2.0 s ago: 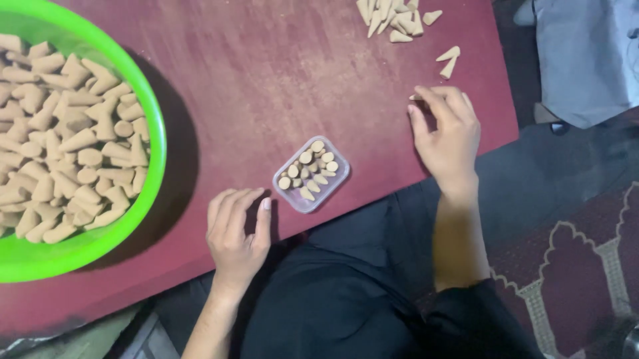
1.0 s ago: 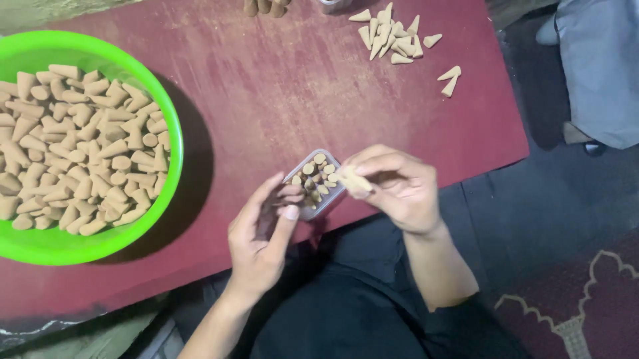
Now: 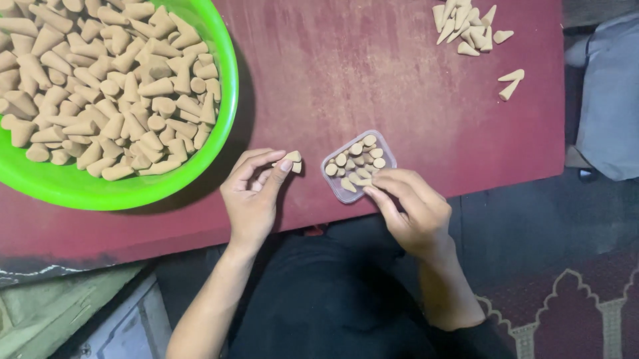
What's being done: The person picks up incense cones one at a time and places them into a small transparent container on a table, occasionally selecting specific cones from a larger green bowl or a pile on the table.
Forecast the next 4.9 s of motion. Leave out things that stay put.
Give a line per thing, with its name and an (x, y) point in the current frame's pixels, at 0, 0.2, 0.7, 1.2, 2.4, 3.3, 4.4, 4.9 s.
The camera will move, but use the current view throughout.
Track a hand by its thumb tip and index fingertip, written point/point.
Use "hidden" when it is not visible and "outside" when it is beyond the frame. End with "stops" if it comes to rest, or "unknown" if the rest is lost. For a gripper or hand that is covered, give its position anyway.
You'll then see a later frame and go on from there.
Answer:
tan incense cone: (365, 182) (366, 184) (352, 182) (355, 187) hidden hidden hidden hidden
tan incense cone: (291, 157) (293, 160) (297, 160) (332, 193) (366, 175) hidden hidden hidden
tan incense cone: (296, 167) (298, 170) (299, 171) (333, 203) (314, 189) (396, 176) (377, 172) (375, 172)
left hand: (290, 161)/(282, 153) (292, 166)/(284, 155) (291, 168)/(284, 158) (292, 165)/(287, 156) (324, 193)/(319, 181) (365, 200)/(347, 173) (357, 195)/(354, 184) (355, 201)/(351, 186)
right hand: (364, 186)/(369, 179) (371, 188)/(366, 184) (358, 188)/(357, 185) (362, 180)/(362, 176) (365, 206)/(370, 192) (397, 178)/(397, 173) (378, 183)/(376, 177) (355, 197)/(359, 170)

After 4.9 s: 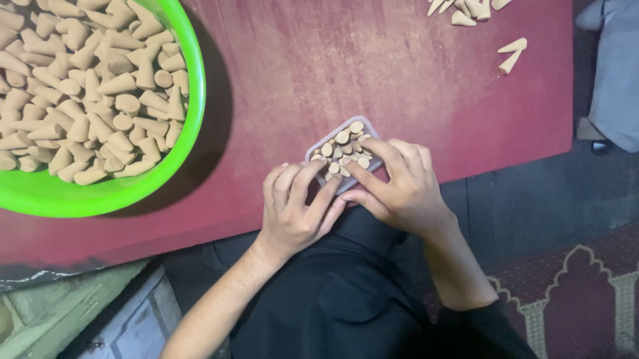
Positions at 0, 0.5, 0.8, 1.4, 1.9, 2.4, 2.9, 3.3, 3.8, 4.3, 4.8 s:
tan incense cone: (513, 46) (513, 46) (513, 46) (513, 46) (513, 46) (513, 46) (513, 46) (513, 46) (513, 46) (463, 93) (399, 109)
tan incense cone: (509, 63) (509, 63) (509, 63) (509, 63) (509, 63) (509, 63) (509, 63) (509, 63) (509, 63) (475, 97) (413, 117)
left hand: (344, 193)/(338, 178) (344, 191)/(337, 174) (348, 191)/(346, 182) (339, 200)/(342, 191) (343, 197)/(346, 184) (335, 195)/(347, 179) (342, 194)/(351, 181) (349, 190)/(341, 168) (351, 188)/(346, 180) (337, 192)/(344, 182) (327, 186)/(335, 185)
right hand: (343, 190)/(346, 161) (349, 195)/(352, 171) (346, 193)/(348, 163) (348, 195)/(356, 179) (352, 196)/(342, 178) (363, 189)/(353, 178) (362, 197)/(362, 166) (437, 133)/(450, 111) (509, 78)/(550, 41) (465, 92)/(466, 84) (399, 114)/(393, 104)

